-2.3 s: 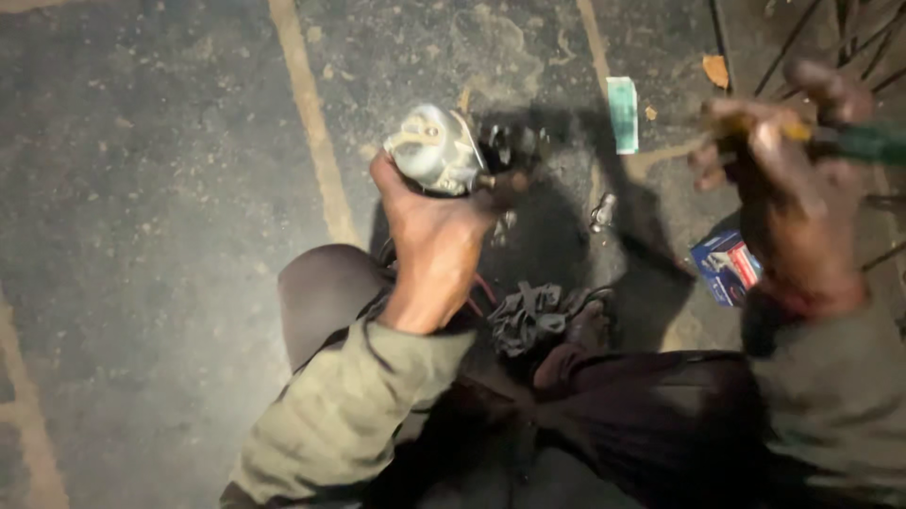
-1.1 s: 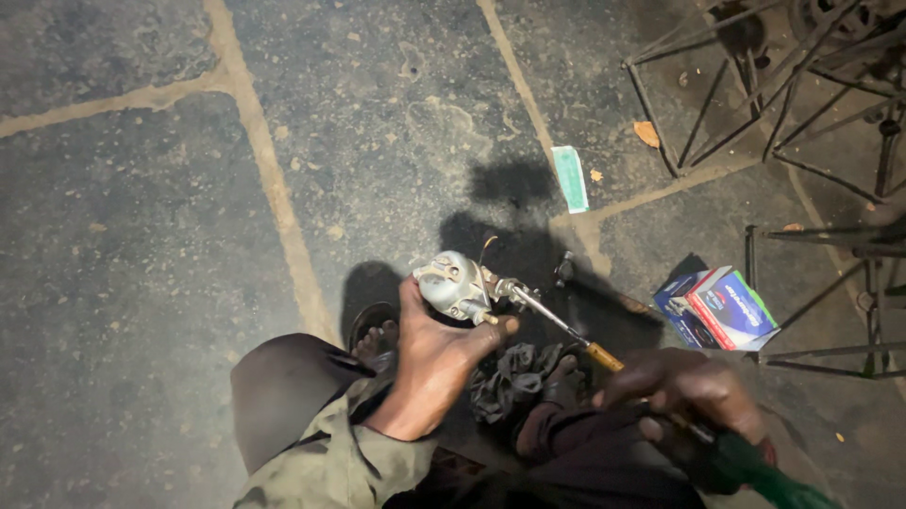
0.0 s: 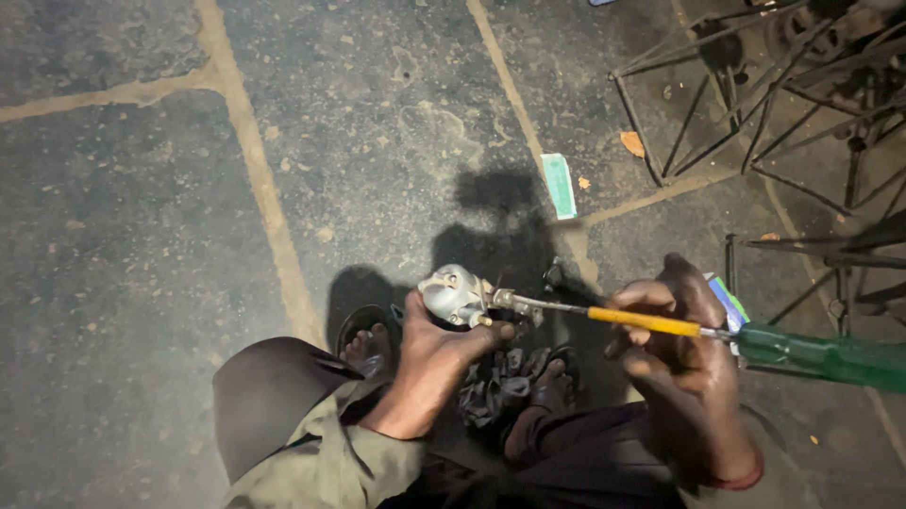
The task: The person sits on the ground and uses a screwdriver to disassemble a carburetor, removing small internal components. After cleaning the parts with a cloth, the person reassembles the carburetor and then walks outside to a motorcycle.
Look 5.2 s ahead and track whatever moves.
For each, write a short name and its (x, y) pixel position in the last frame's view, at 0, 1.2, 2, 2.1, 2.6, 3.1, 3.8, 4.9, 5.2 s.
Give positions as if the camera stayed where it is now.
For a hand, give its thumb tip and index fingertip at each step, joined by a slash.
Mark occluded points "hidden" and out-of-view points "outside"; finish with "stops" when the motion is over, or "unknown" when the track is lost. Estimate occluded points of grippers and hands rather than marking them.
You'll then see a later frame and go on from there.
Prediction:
silver metal carburetor: (464, 298) (477, 317) (459, 303) (455, 302) (397, 280) (344, 285) (346, 288) (295, 301) (337, 318)
green and yellow screwdriver: (687, 328) (659, 321) (657, 323) (652, 321) (610, 307) (534, 310) (510, 348) (518, 317) (516, 318)
left hand: (501, 327)/(455, 287) (517, 339)/(473, 305) (498, 329)/(450, 294) (497, 328)/(447, 293) (456, 310)/(380, 259) (405, 306)/(289, 249) (395, 308)/(313, 250) (276, 329)/(288, 277) (272, 316)/(327, 282)
right hand: (628, 363)/(674, 273) (848, 443)/(771, 247) (736, 351)/(863, 321) (732, 355)/(817, 321) (677, 340)/(717, 316) (610, 362)/(610, 337) (563, 382)/(553, 375) (534, 342)/(547, 331) (516, 336)/(531, 322)

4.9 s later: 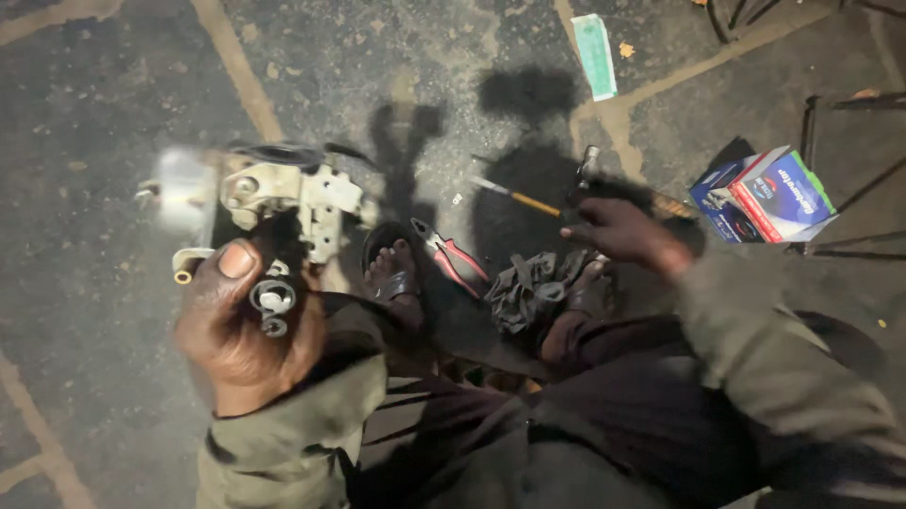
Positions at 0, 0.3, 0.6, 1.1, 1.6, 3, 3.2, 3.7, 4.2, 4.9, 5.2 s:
silver metal carburetor: (262, 212) (322, 228) (301, 227) (296, 203) (282, 207) (437, 141) (512, 142) (597, 166) (619, 180) (640, 200) (628, 196)
green and yellow screwdriver: (549, 211) (548, 212) (503, 225) (510, 240) hidden hidden hidden hidden hidden hidden hidden
small silver metal component: (457, 199) hidden hidden hidden hidden hidden (591, 54) (665, 91) (673, 88) (646, 101) (637, 107)
left hand: (240, 248)/(250, 183) (240, 232)/(304, 186) (230, 241)/(286, 193) (200, 215)/(299, 166) (187, 221)/(272, 155) (493, 228)/(385, 66) (576, 200)/(453, 68) (657, 235)/(553, 99) (625, 226)/(603, 125) (655, 266)/(616, 157) (622, 196)/(591, 150)
right hand: (568, 236)/(583, 223) (549, 232)/(565, 216) (517, 244)/(512, 215) (475, 238)/(472, 241) (453, 201)/(459, 193) (504, 102)/(510, 106) (601, 40)/(595, 50) (672, 103)/(657, 94) (675, 102)/(662, 93) (653, 108)/(630, 109) (648, 106)/(625, 109)

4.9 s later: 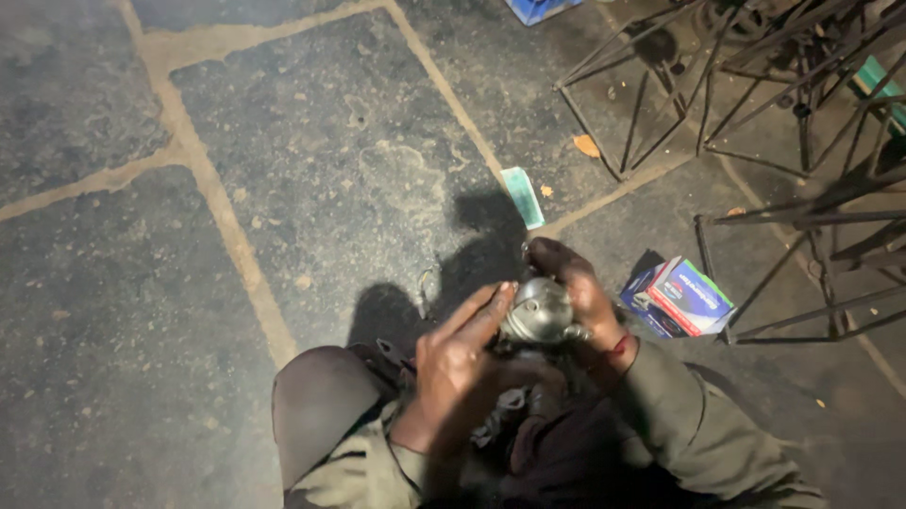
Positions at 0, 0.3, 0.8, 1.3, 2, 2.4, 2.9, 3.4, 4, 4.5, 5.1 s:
silver metal carburetor: (538, 315) (531, 313) (533, 337) (525, 349) (489, 320) (484, 316) (478, 307) (456, 308) (463, 333) (470, 342) (480, 352)
small silver metal component: (527, 247) (521, 252) (512, 267) (515, 263) (575, 259) (584, 263) (567, 285) (557, 285) (542, 302) (535, 301) (578, 291)
left hand: (544, 366)/(505, 288) (514, 315)/(496, 282) (521, 324)/(510, 312) (505, 301)/(526, 311) (445, 283)/(481, 290) (447, 286)/(458, 286) (430, 288)/(438, 280) (405, 310)/(412, 273) (418, 323)/(434, 280) (429, 327)/(452, 288) (467, 324)/(468, 304)
right hand: (543, 248)/(529, 249) (538, 247)/(523, 249) (539, 274)/(519, 262) (533, 259)/(521, 260) (594, 255)/(583, 246) (609, 265)/(595, 257) (589, 283)/(582, 279) (579, 282)/(568, 284) (558, 296)/(550, 291) (552, 296)/(542, 295) (598, 289)/(589, 280)

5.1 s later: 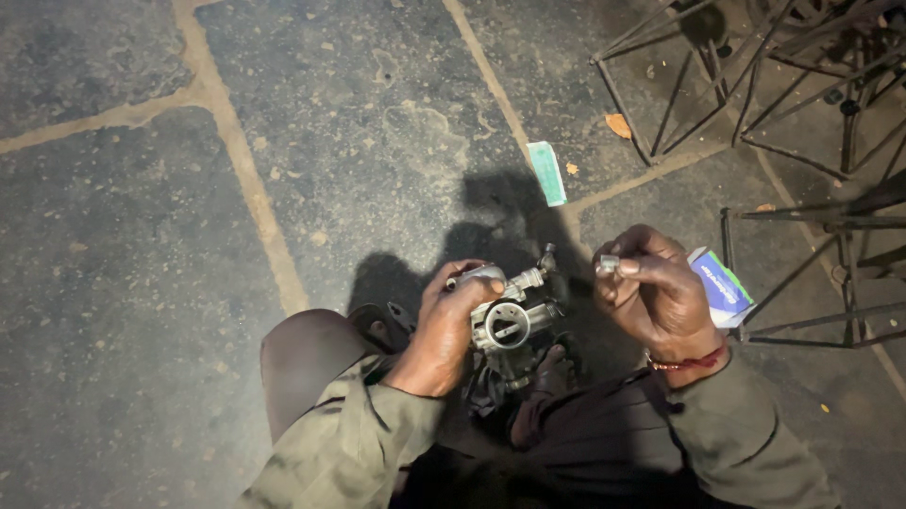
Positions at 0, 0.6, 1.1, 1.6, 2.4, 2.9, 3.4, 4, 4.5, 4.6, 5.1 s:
silver metal carburetor: (500, 317) (514, 333) (512, 342) (515, 343) (522, 344) (518, 347) (517, 348) (516, 347) (501, 340) (497, 337) (491, 337)
small silver metal component: (607, 264) (564, 297) (536, 347) (536, 343) (544, 345) (537, 346) (539, 346) (571, 312) (594, 287) (589, 290) (580, 316)
left hand: (490, 287)/(491, 268) (503, 292)/(506, 283) (523, 307)/(511, 286) (525, 298)/(518, 286) (534, 342)/(532, 293) (519, 338)/(524, 296) (518, 341)/(519, 297) (511, 341)/(513, 297) (515, 352)/(498, 292) (511, 349)/(491, 288) (487, 338)/(478, 283)
right hand: (629, 264)/(621, 254) (595, 297)/(579, 279) (561, 352)/(544, 317) (556, 348)/(537, 317) (567, 356)/(555, 326) (554, 360)/(549, 328) (552, 362)/(553, 331) (576, 324)/(565, 300) (615, 295)/(596, 268) (614, 297)/(597, 267) (603, 325)/(589, 299)

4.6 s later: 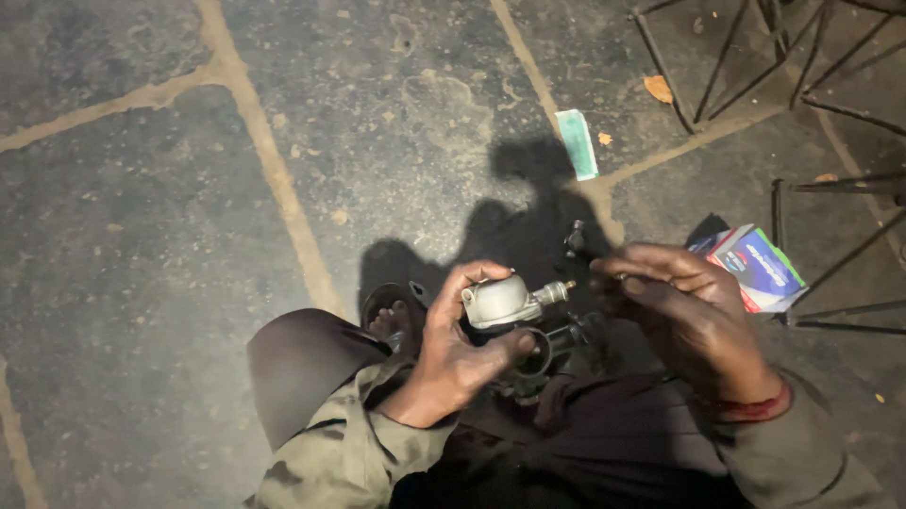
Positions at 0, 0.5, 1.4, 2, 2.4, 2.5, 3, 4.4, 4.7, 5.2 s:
silver metal carburetor: (514, 329) (507, 329) (507, 329) (503, 339) (499, 340) (501, 340) (501, 343) (512, 352) stops
small silver metal component: (617, 279) (607, 306) hidden hidden hidden hidden hidden hidden hidden hidden
left hand: (528, 343)/(509, 277) (502, 332)/(494, 271) (501, 328)/(492, 271) (499, 329)/(498, 284) (496, 333)/(494, 283) (497, 337)/(495, 284) (500, 328)/(499, 289) (500, 358)/(506, 297) (508, 343)/(506, 300) (508, 330)/(506, 302)
right hand: (645, 286)/(627, 253) (632, 316)/(616, 288) (602, 364)/(589, 350) (560, 373)/(531, 353) (570, 386)/(546, 361) (554, 356)/(558, 334) (547, 369)/(535, 340) (570, 384)/(560, 357) (548, 401)/(534, 361) (542, 390)/(534, 360)

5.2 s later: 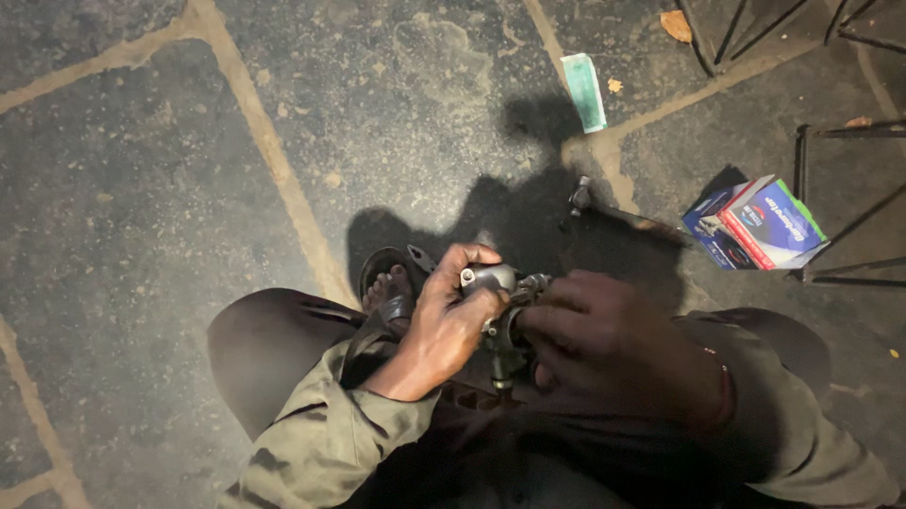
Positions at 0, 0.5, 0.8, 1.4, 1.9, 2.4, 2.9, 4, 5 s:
silver metal carburetor: (501, 317) (498, 317) (499, 316) (499, 320) (516, 363) (511, 375) (504, 384) (502, 406) (516, 377)
left hand: (499, 294)/(498, 265) (494, 302)/(494, 266) (493, 301)/(493, 267) (494, 301)/(501, 275) (513, 309)/(541, 303) (519, 324)/(542, 322) (505, 321)/(530, 323) (518, 341)/(528, 327) (509, 326)/(520, 315)
right hand: (534, 357)/(525, 326) (539, 376)/(518, 329) (541, 355)/(529, 314) (546, 371)/(521, 324) (549, 352)/(522, 327) (544, 345)/(519, 336) (523, 357)/(506, 349) (512, 349)/(508, 363) (522, 349)/(510, 344)

